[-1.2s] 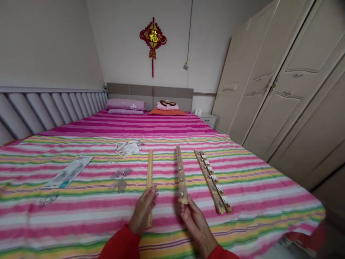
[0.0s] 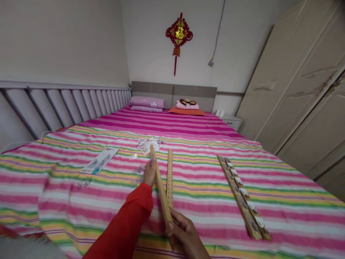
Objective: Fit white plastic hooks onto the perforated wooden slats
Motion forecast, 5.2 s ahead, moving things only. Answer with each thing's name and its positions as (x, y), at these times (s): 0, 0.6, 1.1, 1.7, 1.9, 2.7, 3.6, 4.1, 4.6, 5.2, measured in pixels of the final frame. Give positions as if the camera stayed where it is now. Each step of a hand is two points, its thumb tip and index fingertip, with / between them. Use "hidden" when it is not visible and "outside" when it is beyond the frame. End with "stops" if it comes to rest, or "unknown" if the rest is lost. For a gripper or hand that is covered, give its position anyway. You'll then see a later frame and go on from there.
perforated wooden slat: (160, 186) (178, 182) (180, 185) (178, 180) stops
perforated wooden slat: (236, 192) (236, 192) (236, 192) (236, 192) (236, 192) (230, 189) (165, 168) (164, 170) (167, 173) (168, 178)
left hand: (155, 157)/(156, 165) (153, 163)/(152, 158) (167, 184)/(166, 179) (166, 189)/(167, 185) (167, 188)/(166, 185) (166, 189)/(167, 187) (169, 182)/(165, 176) (161, 173)/(163, 182) (161, 163)/(160, 166) (160, 165)/(159, 163)
right hand: (169, 223)/(164, 207) (188, 221)/(182, 208) (186, 214)/(179, 204) (218, 220)/(211, 223) (262, 235)/(254, 237) (241, 221)/(241, 222) (169, 191)/(167, 192) (168, 189)/(166, 190) (171, 191)/(168, 194) (176, 200)/(172, 203)

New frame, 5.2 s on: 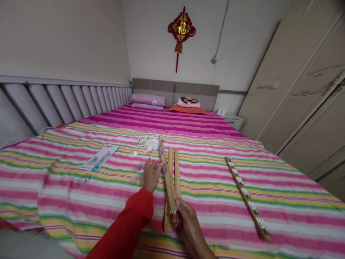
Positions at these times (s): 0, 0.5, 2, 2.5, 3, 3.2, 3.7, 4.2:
perforated wooden slat: (168, 176) (166, 180) (168, 193) (168, 194) (183, 193) (191, 187) (189, 187) (185, 186)
left hand: (160, 164)/(159, 161) (154, 162)/(158, 165) (154, 151)/(155, 156) (152, 150)/(154, 154) (152, 155)/(154, 158) (156, 164)/(158, 161) (171, 188)/(169, 178) (171, 188)/(170, 177)

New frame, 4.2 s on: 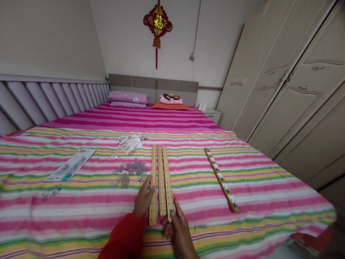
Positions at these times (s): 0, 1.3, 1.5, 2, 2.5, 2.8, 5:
perforated wooden slat: (220, 177) (212, 178) (190, 175) (150, 169) (147, 176) (151, 177) (163, 189)
left hand: (154, 184)/(153, 175) (154, 185)/(154, 178) (153, 184)/(154, 177) (160, 186)/(153, 175) (145, 169)/(149, 172) (148, 166)/(151, 167) unknown
right hand: (173, 208)/(173, 199) (222, 204)/(220, 205) (201, 203)/(201, 204) (157, 194)/(152, 191) (152, 200)/(150, 190) (157, 204)/(154, 194) (181, 227)/(173, 214)

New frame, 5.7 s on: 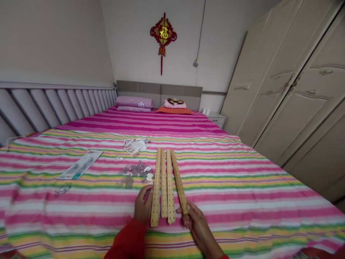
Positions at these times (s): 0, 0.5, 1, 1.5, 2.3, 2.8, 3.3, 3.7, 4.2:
white plastic hook: (121, 158) (121, 158) hidden hidden (121, 157) (128, 163) (136, 172) (145, 180) (139, 177)
left hand: (153, 190)/(154, 187) (141, 174)/(141, 173) (139, 153)/(137, 152) unknown
right hand: (187, 203)/(182, 199) (192, 193)/(189, 192) (189, 191)/(189, 191) (189, 190)/(188, 190) (189, 190)/(188, 191) (189, 189)/(187, 191) (190, 191)/(188, 192) stops

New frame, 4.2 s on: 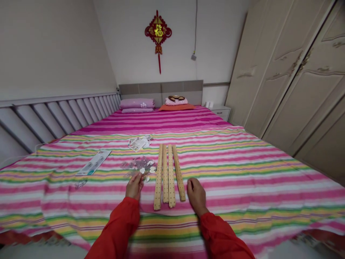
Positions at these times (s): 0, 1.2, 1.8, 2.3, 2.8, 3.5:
white plastic hook: (142, 170) (137, 174) (159, 183) (177, 182) (182, 189) (182, 190)
left hand: (141, 174)/(140, 173) (137, 176)/(136, 175) (158, 185)/(159, 183) (178, 183)/(175, 179) (179, 191)/(181, 185) (179, 192)/(180, 187)
right hand: (189, 181)/(187, 183) (151, 179)/(147, 180) (164, 183)/(163, 183) (180, 181)/(181, 183) (183, 187)/(184, 190) (184, 188)/(186, 192)

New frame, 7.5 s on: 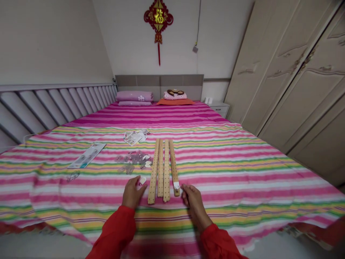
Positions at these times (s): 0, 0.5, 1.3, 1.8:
white plastic hook: (142, 181) (144, 179) (173, 184) (176, 179)
left hand: (145, 183)/(142, 177) (147, 181)/(143, 174) (173, 186)/(171, 185) (176, 176)/(173, 175)
right hand: (183, 183)/(184, 191) (180, 181)/(181, 188) (174, 189)/(173, 181) (178, 178)/(178, 181)

